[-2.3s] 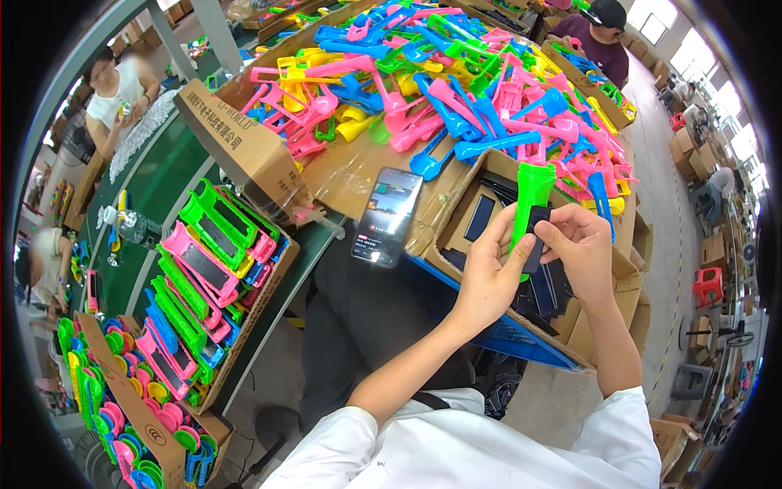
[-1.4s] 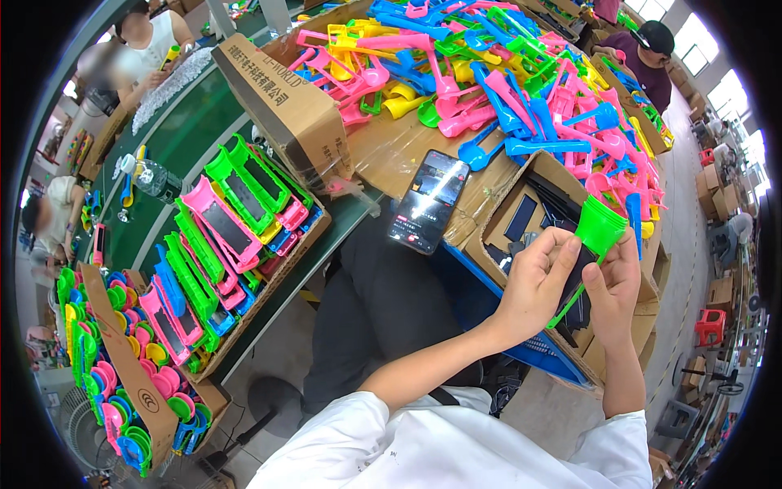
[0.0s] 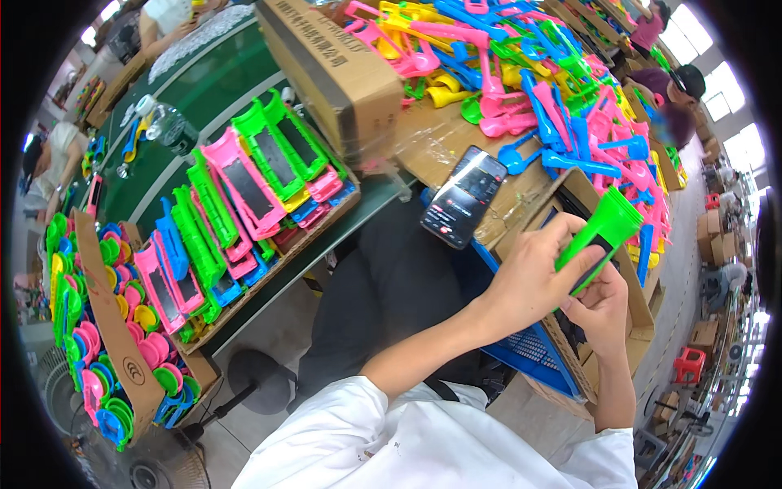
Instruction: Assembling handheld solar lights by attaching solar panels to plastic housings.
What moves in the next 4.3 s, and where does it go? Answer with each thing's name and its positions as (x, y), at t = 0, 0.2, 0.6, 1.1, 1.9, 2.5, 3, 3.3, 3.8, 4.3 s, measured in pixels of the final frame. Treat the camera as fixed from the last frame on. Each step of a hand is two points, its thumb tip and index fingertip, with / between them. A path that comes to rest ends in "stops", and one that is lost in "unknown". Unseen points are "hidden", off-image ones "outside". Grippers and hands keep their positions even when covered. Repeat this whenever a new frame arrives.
green plastic housing: (596, 242) (598, 239) (571, 227) (553, 216) (510, 191) (264, 130) (290, 130) (289, 140) (305, 132) (305, 132)
dark solar panel: (589, 262) (591, 259) (563, 243) (546, 233) (501, 214) hidden hidden hidden hidden hidden
left hand: (594, 253)/(587, 237) (596, 258)/(586, 231) (567, 273)/(570, 218) (554, 260)/(548, 206) (514, 238)/(515, 162) (291, 147)/(274, 134) (295, 150)/(272, 129) (289, 145)/(256, 129) (505, 163)/(501, 140) (517, 156)/(513, 138)
right hand: (561, 300)/(571, 261) (558, 295)/(571, 255) (547, 292)/(547, 247) (525, 294)/(526, 244) (487, 270)/(504, 245) (494, 195)/(487, 182) (522, 239)/(510, 207) outside (580, 391)/(584, 396) (577, 221)/(582, 210)

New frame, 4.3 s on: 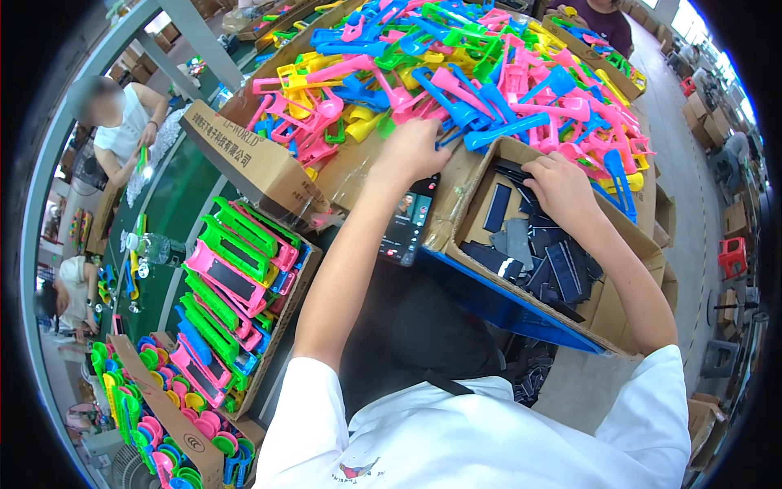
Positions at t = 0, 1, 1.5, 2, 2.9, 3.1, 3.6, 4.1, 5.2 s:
blue plastic housing: (448, 132) (505, 224) (512, 229) (520, 222) (527, 214) (531, 217) (536, 224) (532, 224) (557, 241)
dark solar panel: (522, 181) (541, 228) (543, 234) (549, 251) (543, 245) (543, 247) (541, 247) (535, 254) (543, 271)
left hand: (442, 151)/(434, 136) (507, 220)/(493, 201) (517, 228)/(516, 206) (517, 238)/(512, 221) (530, 236)/(519, 212) (532, 239)/(521, 215) (536, 245)/(528, 220) (517, 230)/(526, 234) (526, 233)/(528, 249)
right hand: (529, 184)/(529, 170) (555, 229)/(551, 224) (551, 241)/(552, 242) (550, 268)/(563, 260) (552, 274)/(567, 266) (551, 273)/(566, 266) (540, 253)/(546, 231) (535, 268)/(528, 218) (561, 272)/(564, 226)

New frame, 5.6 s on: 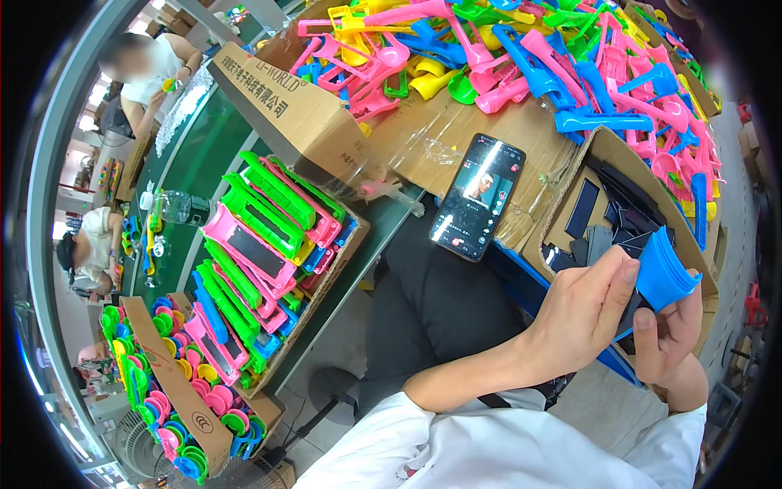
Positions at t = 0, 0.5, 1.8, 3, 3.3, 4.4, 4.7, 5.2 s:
blue plastic housing: (655, 281) (636, 277) (611, 252) (621, 258) (643, 258) (651, 256) (649, 260) (644, 251)
dark solar panel: (632, 313) (617, 307) (598, 285) (608, 284) (628, 288) (637, 285) (634, 286) (629, 276)
left hand: (635, 268)/(623, 281) (625, 260)/(625, 274) (602, 256)/(595, 250) (617, 292)/(622, 237) (628, 283)/(635, 227) (639, 291)/(645, 250) (636, 287)/(641, 250) (632, 276)/(636, 243)
right hand: (638, 320)/(651, 270) (616, 312)/(639, 250) (611, 279)/(621, 252) (628, 281)/(632, 234) (647, 279)/(660, 227) (650, 301)/(668, 218) (645, 291)/(670, 238) (643, 277)/(663, 231)

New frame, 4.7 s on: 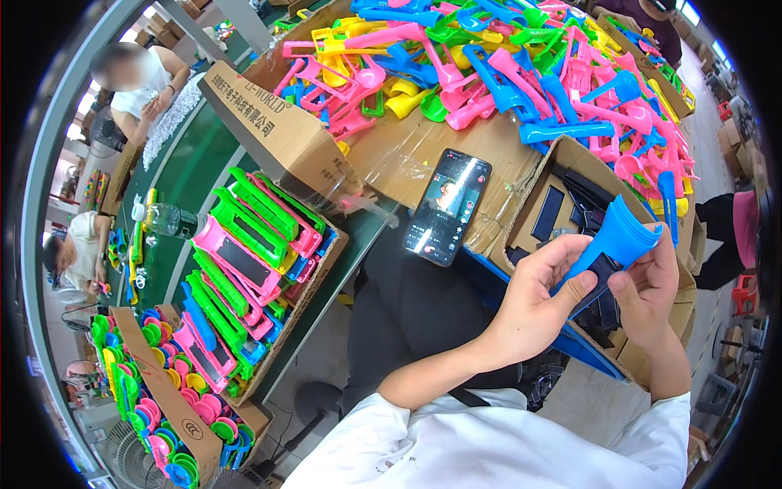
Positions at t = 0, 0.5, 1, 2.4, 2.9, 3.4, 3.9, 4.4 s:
blue plastic housing: (610, 253) (604, 246) (609, 242) (568, 246) (294, 351) (193, 278) (207, 272) hidden
dark solar panel: (596, 279) (591, 270) (599, 267) (565, 270) (303, 361) (203, 292) hidden hidden
left hand: (598, 279)/(601, 245) (594, 270)/(596, 239) (600, 273)/(586, 238) (575, 294)/(559, 243) (293, 362)/(282, 341) (219, 295)/(202, 285) (230, 273)/(219, 268) (223, 244)/(210, 213)
right hand: (608, 282)/(630, 232) (604, 269)/(622, 225) (615, 256)/(627, 209) (569, 297)/(573, 279) (585, 234)/(587, 259) (575, 244)/(582, 255) (587, 254)/(592, 256) (584, 241)/(588, 228)

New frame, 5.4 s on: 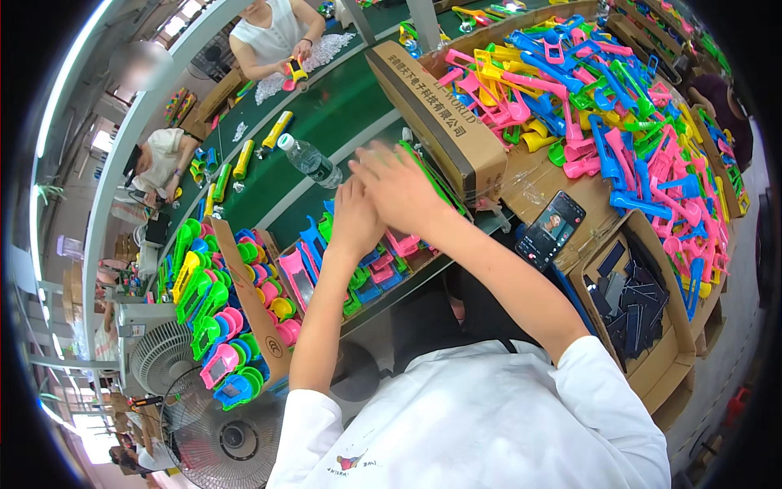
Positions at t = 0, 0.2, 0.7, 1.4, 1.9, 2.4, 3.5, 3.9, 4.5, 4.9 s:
left hand: (378, 204)/(374, 172) (374, 203)/(370, 169) (365, 200)/(369, 171) (365, 197)/(368, 168) (370, 199)/(361, 167) (371, 205)/(361, 180) (323, 212)/(317, 206) (348, 231)/(333, 207) (328, 235)/(309, 210) (333, 247)/(307, 225)
right hand: (380, 188)/(367, 159) (393, 179)/(388, 150) (399, 178)/(399, 149) (369, 192)/(374, 160) (368, 186)/(371, 153) (372, 197)/(364, 166) (341, 246)/(337, 199) (349, 221)/(342, 184) (342, 217)/(339, 178) (353, 222)/(345, 185)

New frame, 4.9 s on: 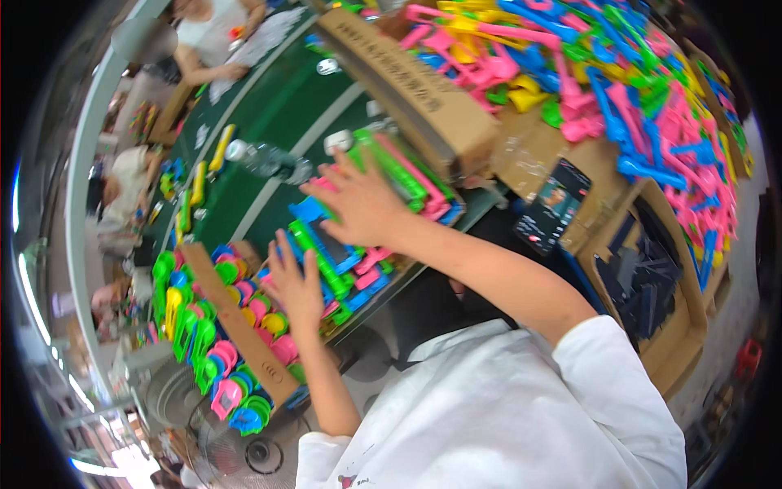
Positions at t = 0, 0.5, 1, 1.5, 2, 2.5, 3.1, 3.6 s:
dark solar panel: (606, 278) (606, 278) (606, 278) (606, 278) (606, 278) (606, 278) (614, 277) (628, 251)
left hand: (309, 255)/(277, 236) (327, 264)/(288, 236) (356, 260)/(332, 225) (334, 259)/(314, 228) (304, 267)/(279, 248) (319, 265)/(295, 241) (568, 153)/(568, 132) (563, 124)/(551, 116)
right hand: (324, 227)/(307, 186) (320, 220)/(303, 181) (327, 198)/(321, 175) (330, 208)/(323, 185) (318, 228)/(302, 191) (452, 355)/(429, 296) (603, 287)/(608, 276) (631, 266)/(634, 260)

